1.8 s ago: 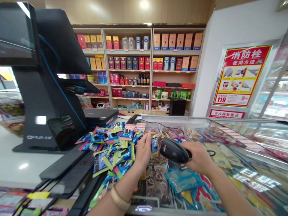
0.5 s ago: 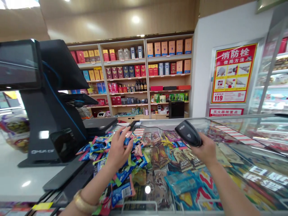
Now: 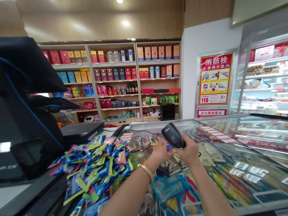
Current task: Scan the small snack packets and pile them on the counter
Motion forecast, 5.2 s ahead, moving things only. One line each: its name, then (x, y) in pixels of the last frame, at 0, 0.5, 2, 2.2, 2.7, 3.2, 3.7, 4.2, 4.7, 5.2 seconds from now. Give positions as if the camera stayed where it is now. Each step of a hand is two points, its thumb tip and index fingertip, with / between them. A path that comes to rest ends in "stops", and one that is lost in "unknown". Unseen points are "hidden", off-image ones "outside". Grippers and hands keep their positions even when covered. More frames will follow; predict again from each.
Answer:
black handheld barcode scanner: (173, 136) (172, 138) (141, 160) (142, 159) (147, 152) (144, 158) stops
blue snack packet with pink edges: (168, 147) (163, 163) (119, 148) (120, 148) hidden hidden hidden hidden hidden hidden
left hand: (172, 154)/(168, 144) (164, 170)/(166, 155) (121, 152)/(120, 140) (121, 152)/(120, 141) (105, 150)/(109, 143) (107, 148)/(107, 138) outside/(113, 174) (110, 210)/(114, 171) (107, 214)/(107, 175) (84, 214)/(88, 193)
right hand: (174, 143)/(176, 136) (174, 145)/(174, 137) (146, 165)/(144, 158) (146, 165)/(145, 157) (151, 159)/(150, 150) (149, 163)/(147, 154) (152, 163)/(149, 154) stops

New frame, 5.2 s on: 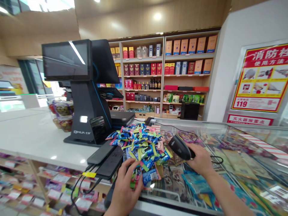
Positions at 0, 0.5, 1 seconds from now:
black handheld barcode scanner: (181, 148) (179, 173) (176, 168)
left hand: (138, 175)/(140, 162) (140, 181)/(141, 163) (140, 181)/(141, 163)
right hand: (186, 155)/(183, 146) (188, 182)/(180, 169) (170, 175)/(168, 176)

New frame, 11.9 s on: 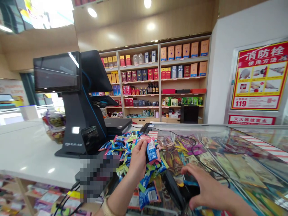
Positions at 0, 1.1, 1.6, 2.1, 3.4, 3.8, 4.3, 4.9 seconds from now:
black handheld barcode scanner: (177, 190) (185, 171) (186, 168) (232, 147) (211, 153) (209, 154) stops
blue snack packet with pink edges: (152, 151) (159, 147) (160, 148) (194, 172) (204, 167) stops
blue and pink snack packet with barcode: (149, 196) (149, 196) (149, 196) (149, 196) (149, 196) (151, 205) (152, 206) (145, 201)
left hand: (148, 141)/(148, 142) (160, 151)/(158, 142) (160, 151)/(158, 143) (186, 170)/(192, 167) (148, 203)/(152, 186) (148, 208)/(153, 194) (146, 211)/(152, 193) (145, 206)/(144, 192)
right hand: (191, 203)/(183, 177) (193, 184)/(189, 175) (192, 179)/(191, 173) (221, 152)/(229, 151) (210, 159)/(213, 152) (207, 160)/(210, 153) (208, 160)/(208, 153) (207, 160)/(207, 153)

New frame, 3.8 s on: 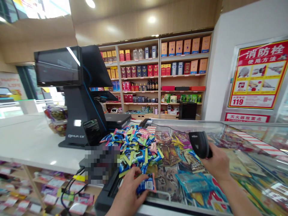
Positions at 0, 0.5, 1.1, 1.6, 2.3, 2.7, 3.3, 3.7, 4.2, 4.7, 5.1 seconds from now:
black handheld barcode scanner: (200, 145) (198, 145) (198, 145) (194, 146) (181, 160) (181, 159) (225, 139) (221, 138) (209, 142) (199, 144) (196, 143)
blue and pink snack packet with barcode: (147, 184) (147, 186) (141, 182) (147, 165) (158, 143) (158, 143) (193, 158) (194, 158) stops
blue snack packet with green edges: hidden hidden hidden hidden hidden hidden hidden (130, 182) (130, 182) (130, 166) (158, 133)
left hand: (144, 190)/(149, 179) (142, 192)/(148, 178) (142, 188)/(141, 176) (144, 168)/(145, 155) (158, 146)/(156, 135) (158, 146)/(156, 135) (193, 163)/(189, 152) (197, 166)/(194, 153) (127, 190)/(138, 168) (130, 175)/(132, 159) (156, 134)/(157, 133)
right hand: (199, 151)/(202, 145) (199, 151)/(200, 145) (199, 151)/(199, 145) (195, 153)/(196, 146) (186, 169)/(186, 165) (187, 167)/(183, 161) (215, 143)/(222, 146) (213, 143)/(219, 148) (206, 146)/(210, 147) (202, 151)/(201, 144) (200, 152)/(198, 140)

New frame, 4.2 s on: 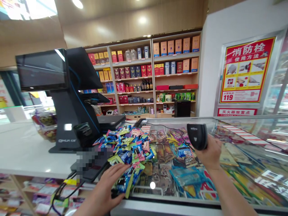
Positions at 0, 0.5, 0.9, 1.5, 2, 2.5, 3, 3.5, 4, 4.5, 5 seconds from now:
black handheld barcode scanner: (197, 136) (188, 140) (185, 139) (171, 154) (177, 147) (202, 131) (200, 131) (194, 134) (185, 140) (177, 151) (185, 141)
blue snack packet with green edges: (122, 182) (122, 166) (149, 132) (153, 138) (155, 140) (164, 145) (173, 150) stops
blue snack packet with pink edges: hidden hidden hidden hidden hidden hidden hidden (132, 174) (145, 146) (153, 146) (156, 145)
left hand: (120, 190)/(130, 167) (122, 175)/(124, 159) (147, 133)/(149, 132) (154, 143)/(155, 133) (155, 146)/(156, 134) (169, 155)/(173, 145) (154, 169)/(157, 153) (136, 178)/(137, 166) (144, 142)/(149, 144) (152, 142)/(155, 143) (158, 143)/(160, 140)
right hand: (194, 141)/(198, 141) (191, 146)/(190, 139) (189, 147)/(187, 136) (176, 160)/(172, 151) (182, 152)/(179, 145) (204, 139)/(205, 133) (202, 139)/(204, 133) (198, 142)/(198, 133) (189, 146)/(187, 138) (183, 155)/(178, 148) (190, 145)/(188, 140)

